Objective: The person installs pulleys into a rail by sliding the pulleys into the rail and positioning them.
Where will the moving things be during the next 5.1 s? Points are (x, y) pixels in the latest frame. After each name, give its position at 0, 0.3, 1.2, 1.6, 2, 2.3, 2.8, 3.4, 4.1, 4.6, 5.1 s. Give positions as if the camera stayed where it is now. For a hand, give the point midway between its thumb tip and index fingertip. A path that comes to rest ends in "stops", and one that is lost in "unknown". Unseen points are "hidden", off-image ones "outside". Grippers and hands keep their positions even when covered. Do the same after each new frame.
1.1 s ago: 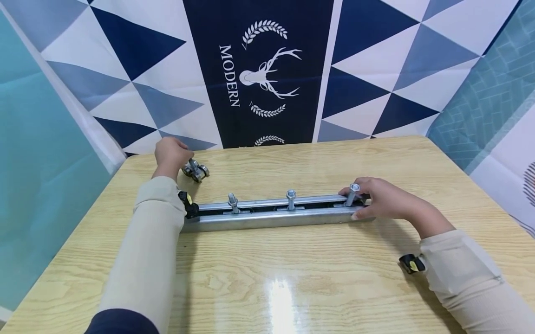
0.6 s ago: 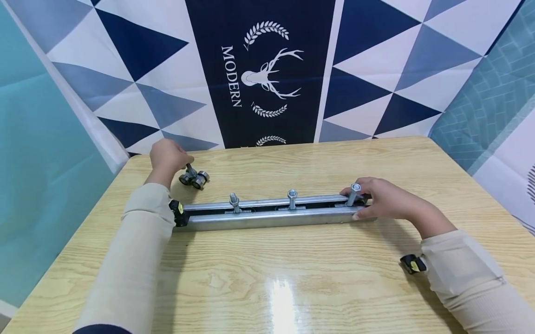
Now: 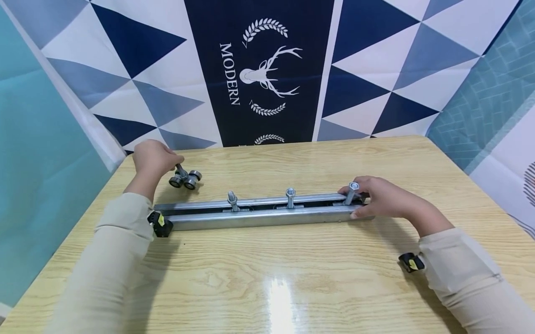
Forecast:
four-wheel metal pulley with bolt: (185, 178) (178, 176) (143, 189) (127, 197) (121, 205) (120, 210) (130, 216) (137, 217) (144, 217) (150, 216) (154, 216)
left hand: (185, 161) (178, 157) (137, 167) (122, 174) (117, 183) (115, 190) (126, 198) (136, 201) (143, 202) (149, 202) (155, 202)

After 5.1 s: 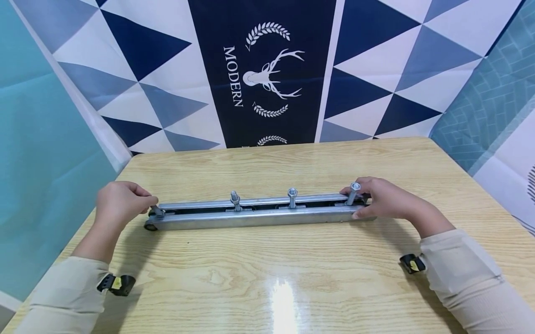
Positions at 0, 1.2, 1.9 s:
four-wheel metal pulley with bolt: (159, 215) (176, 213) hidden
left hand: (160, 202) (179, 202) unknown

